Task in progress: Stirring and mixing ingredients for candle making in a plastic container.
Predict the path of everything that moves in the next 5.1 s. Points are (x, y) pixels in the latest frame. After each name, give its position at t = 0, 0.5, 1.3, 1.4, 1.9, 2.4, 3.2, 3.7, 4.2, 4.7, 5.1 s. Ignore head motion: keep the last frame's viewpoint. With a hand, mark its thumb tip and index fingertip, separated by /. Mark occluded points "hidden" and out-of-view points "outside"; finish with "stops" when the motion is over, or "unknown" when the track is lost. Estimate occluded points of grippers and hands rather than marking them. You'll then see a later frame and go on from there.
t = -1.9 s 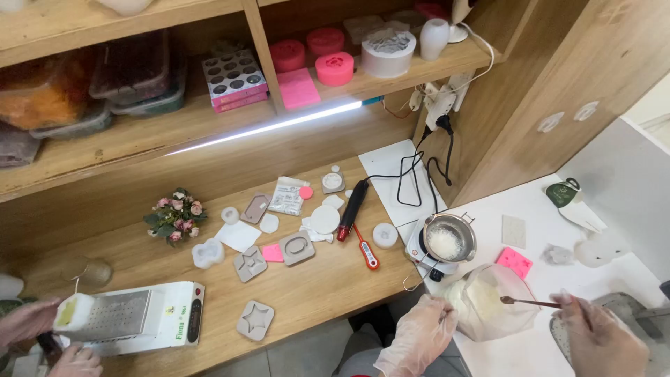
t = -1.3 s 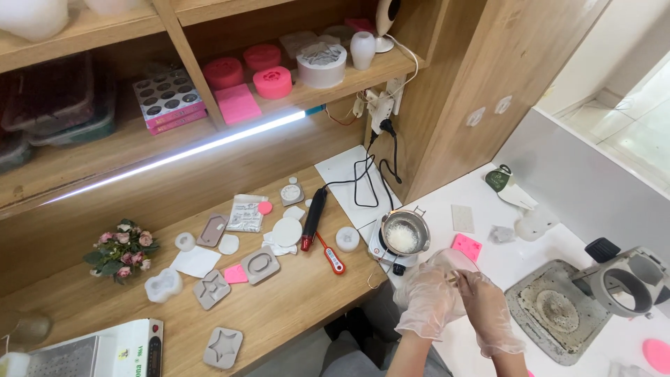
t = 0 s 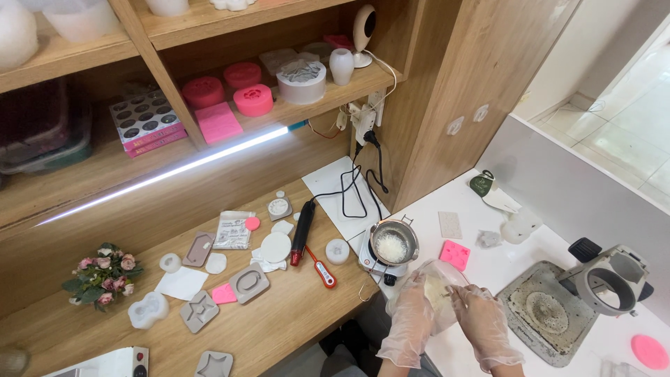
long-handled gold spoon: (452, 292) (442, 284) (449, 292) (448, 296) (451, 294) (455, 294) (459, 290) (459, 282) (403, 236) (467, 257) (445, 295)
left hand: (418, 300)/(420, 276) (416, 297)/(415, 275) (417, 302)/(425, 274) (418, 305)/(426, 274) (412, 312)/(423, 279) (413, 312)/(420, 275) (410, 310)/(416, 273) (409, 311)/(416, 276) (410, 312)/(416, 278) stops
right hand: (451, 294)/(456, 293) (452, 294)/(455, 283) (464, 287)/(455, 291) (464, 290)/(453, 294) (472, 283)/(458, 289) (494, 282)/(478, 289) (493, 272)/(478, 283) (498, 257)/(483, 269) (406, 232)/(403, 235) (500, 242)/(484, 245) (459, 291)/(452, 295)

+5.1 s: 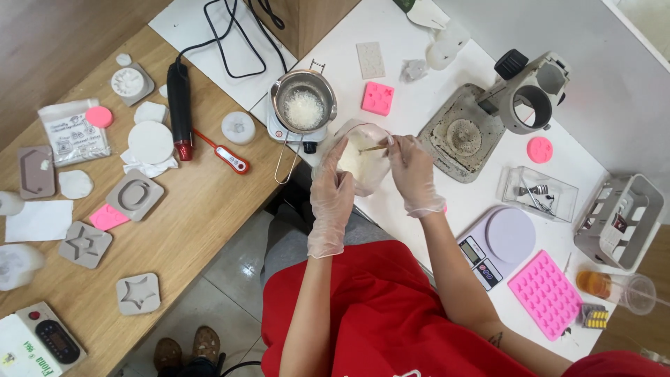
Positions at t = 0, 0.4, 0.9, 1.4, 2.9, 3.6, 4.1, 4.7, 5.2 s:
long-handled gold spoon: (377, 148) (374, 152) (382, 148) (391, 142) (320, 85) (380, 150) (373, 151) (395, 152) (402, 121)
right hand: (392, 139)/(384, 145) (392, 134)/(379, 144) (418, 129)/(402, 138) (432, 115)/(416, 127) (323, 77)/(320, 79) (404, 143)/(394, 146) (395, 140)/(382, 146) (436, 135)/(419, 144) (448, 96)/(431, 106)

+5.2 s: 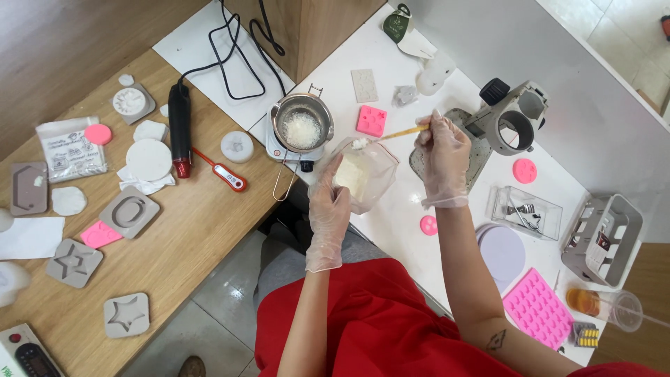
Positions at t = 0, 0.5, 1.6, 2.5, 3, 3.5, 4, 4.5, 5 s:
long-handled gold spoon: (396, 135) (327, 113) (372, 174) (387, 165) (393, 164) stops
left hand: (341, 193)/(342, 155) (344, 187)/(344, 149) (348, 195)/(351, 154) (344, 194)/(345, 157) (348, 189)/(353, 158) (343, 180)/(346, 161) stops
right hand: (437, 112)/(422, 121) (334, 106)/(332, 107) (392, 162)/(379, 169) (428, 146)/(411, 156) (432, 146)/(418, 157) (437, 142)/(424, 153) (437, 145)/(424, 156) (433, 140)/(419, 154) (435, 137)/(419, 150)

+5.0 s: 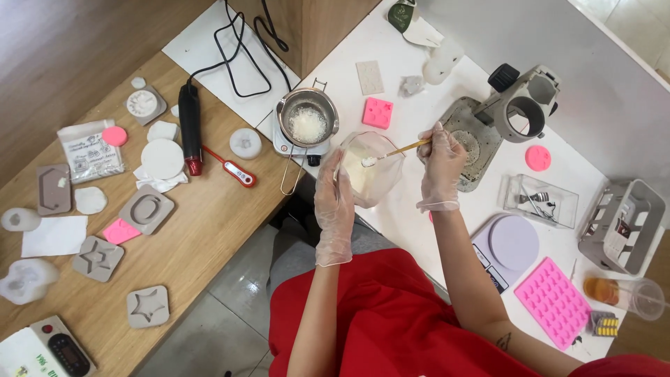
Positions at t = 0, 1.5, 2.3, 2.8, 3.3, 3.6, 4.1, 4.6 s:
long-handled gold spoon: (398, 152) (390, 150) (377, 155) (391, 154) (391, 149) (390, 149) (393, 145) (355, 85)
left hand: (344, 169)/(342, 150) (343, 170)/(323, 157) (342, 166)/(342, 155) (338, 162)/(338, 153) (334, 161)/(334, 154) stops
right hand: (440, 123)/(422, 137) (420, 139)/(408, 145) (399, 136)/(385, 147) (429, 128)/(412, 142) (429, 121)/(413, 136) (428, 121)/(411, 136) (429, 113)/(413, 128) (388, 49)/(376, 66)

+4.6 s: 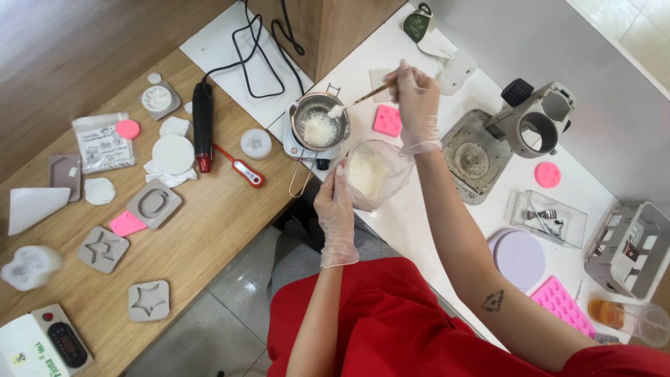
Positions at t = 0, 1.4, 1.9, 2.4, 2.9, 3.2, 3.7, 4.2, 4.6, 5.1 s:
long-handled gold spoon: (366, 96) (382, 168) (385, 168) (401, 167) (401, 156) (384, 116) (360, 106) (393, 166) (382, 169) (393, 167)
left hand: (341, 174)/(347, 164) (351, 171)/(350, 167) (350, 173)/(351, 163) (346, 176)/(349, 164) (346, 174)/(349, 164) (345, 173)/(348, 163) (345, 176)/(348, 167) (348, 177)/(348, 167) (355, 179)/(355, 168) (347, 175)/(346, 167)
right hand: (400, 63)/(388, 79) (400, 154)/(387, 165) (419, 149)/(404, 160) (441, 139)/(423, 156) (441, 122)/(424, 138) (423, 80)/(407, 96) (383, 97)/(373, 105) (415, 156)/(404, 163) (405, 154)/(391, 163) (430, 148)/(414, 158)

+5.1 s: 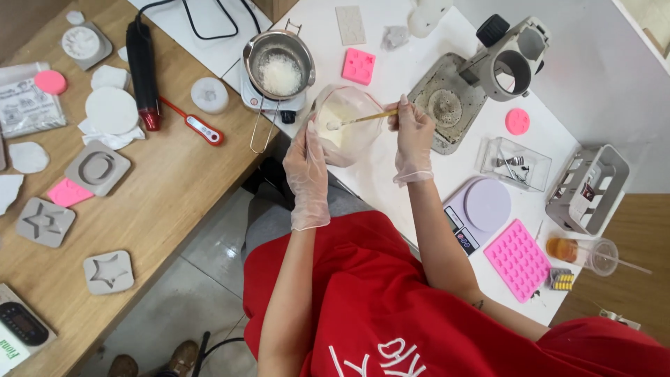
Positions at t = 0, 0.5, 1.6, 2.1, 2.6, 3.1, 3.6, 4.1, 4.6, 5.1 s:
long-handled gold spoon: (365, 118) (376, 102) (386, 89) (353, 123) (363, 118) (367, 88) (295, 45) (382, 91) (354, 124) (363, 119)
right hand: (405, 95)/(387, 108) (421, 69)/(401, 85) (427, 63)/(413, 71) (374, 106)/(361, 115) (403, 95)/(385, 109) (410, 56)/(399, 72) (301, 28)/(297, 35) (430, 64)/(412, 72) (373, 108)/(361, 118) (402, 96)/(385, 109)

